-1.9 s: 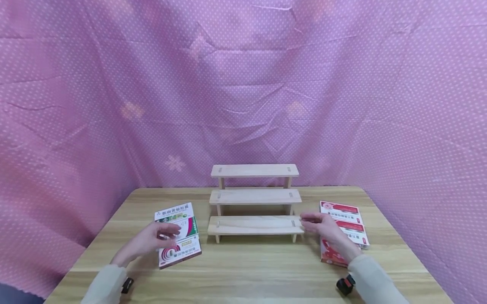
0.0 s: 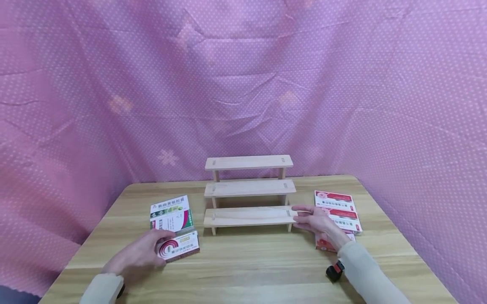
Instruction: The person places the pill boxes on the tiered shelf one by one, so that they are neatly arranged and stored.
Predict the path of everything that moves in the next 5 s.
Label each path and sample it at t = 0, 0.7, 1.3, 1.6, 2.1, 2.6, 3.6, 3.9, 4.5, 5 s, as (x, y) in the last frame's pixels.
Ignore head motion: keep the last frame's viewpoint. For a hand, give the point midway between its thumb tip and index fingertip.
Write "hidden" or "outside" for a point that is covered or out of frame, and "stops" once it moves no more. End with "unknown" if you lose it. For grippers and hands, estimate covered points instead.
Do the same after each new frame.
white pill box with red arcs: (178, 246) (179, 228) (182, 208) (189, 200) (198, 190) (207, 177) (236, 167) (244, 165) (251, 164) (257, 163)
left hand: (168, 250) (166, 232) (169, 212) (176, 205) (185, 195) (195, 183) (224, 173) (232, 169) (238, 166) (246, 165)

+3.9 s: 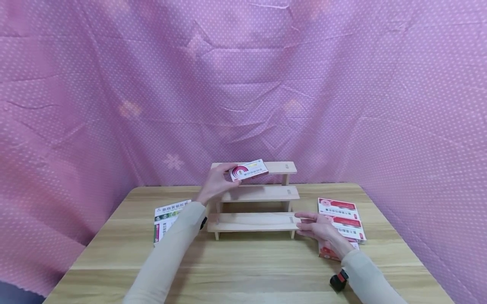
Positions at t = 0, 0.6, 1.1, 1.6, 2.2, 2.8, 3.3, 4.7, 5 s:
white pill box with red arcs: (249, 171) (255, 169) (262, 168) (266, 167) (271, 165) stops
left hand: (236, 174) (243, 171) (251, 171) (255, 168) (257, 163) (258, 162) (258, 162) (230, 181) (220, 190)

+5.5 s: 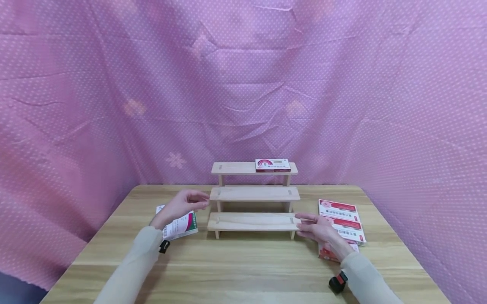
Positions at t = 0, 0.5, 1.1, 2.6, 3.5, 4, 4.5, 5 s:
white, magenta and green pill box: (178, 226) (178, 226) (178, 226) (178, 224) (179, 217) (182, 192) (192, 177) (202, 169)
left hand: (205, 200) (184, 213) (170, 221) (164, 233) (167, 225) (168, 206) (177, 190) (188, 179)

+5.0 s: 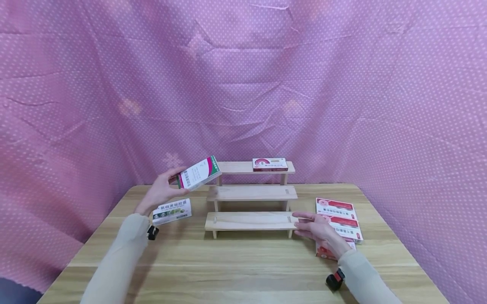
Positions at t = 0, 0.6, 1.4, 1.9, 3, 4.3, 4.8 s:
white, magenta and green pill box: (199, 174) (212, 170) (227, 168) (231, 166) stops
left hand: (185, 180) (197, 175) (211, 171) (214, 167) (216, 163) stops

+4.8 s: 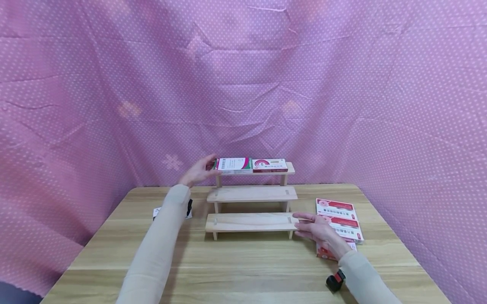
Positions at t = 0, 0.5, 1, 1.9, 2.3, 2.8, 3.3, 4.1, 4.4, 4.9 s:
white pill box with green plant pictures: (174, 212) (174, 212) (174, 212) (174, 212) (174, 212) (174, 212) (169, 212) (173, 204) (176, 197) (185, 193)
left hand: (215, 163) (211, 163) (200, 173) (177, 200) (169, 207) (162, 211) (161, 213) (163, 211) (165, 205) (174, 201)

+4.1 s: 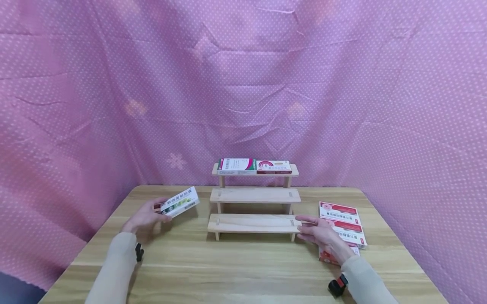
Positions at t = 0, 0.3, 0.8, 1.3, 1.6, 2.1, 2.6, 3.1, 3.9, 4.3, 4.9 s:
white pill box with green plant pictures: (180, 203) (183, 197) (191, 193) (207, 193) (215, 193) (225, 193) (233, 197) (234, 194) stops
left hand: (167, 209) (169, 203) (178, 200) (192, 199) (200, 198) (210, 197) (216, 196) (217, 192) stops

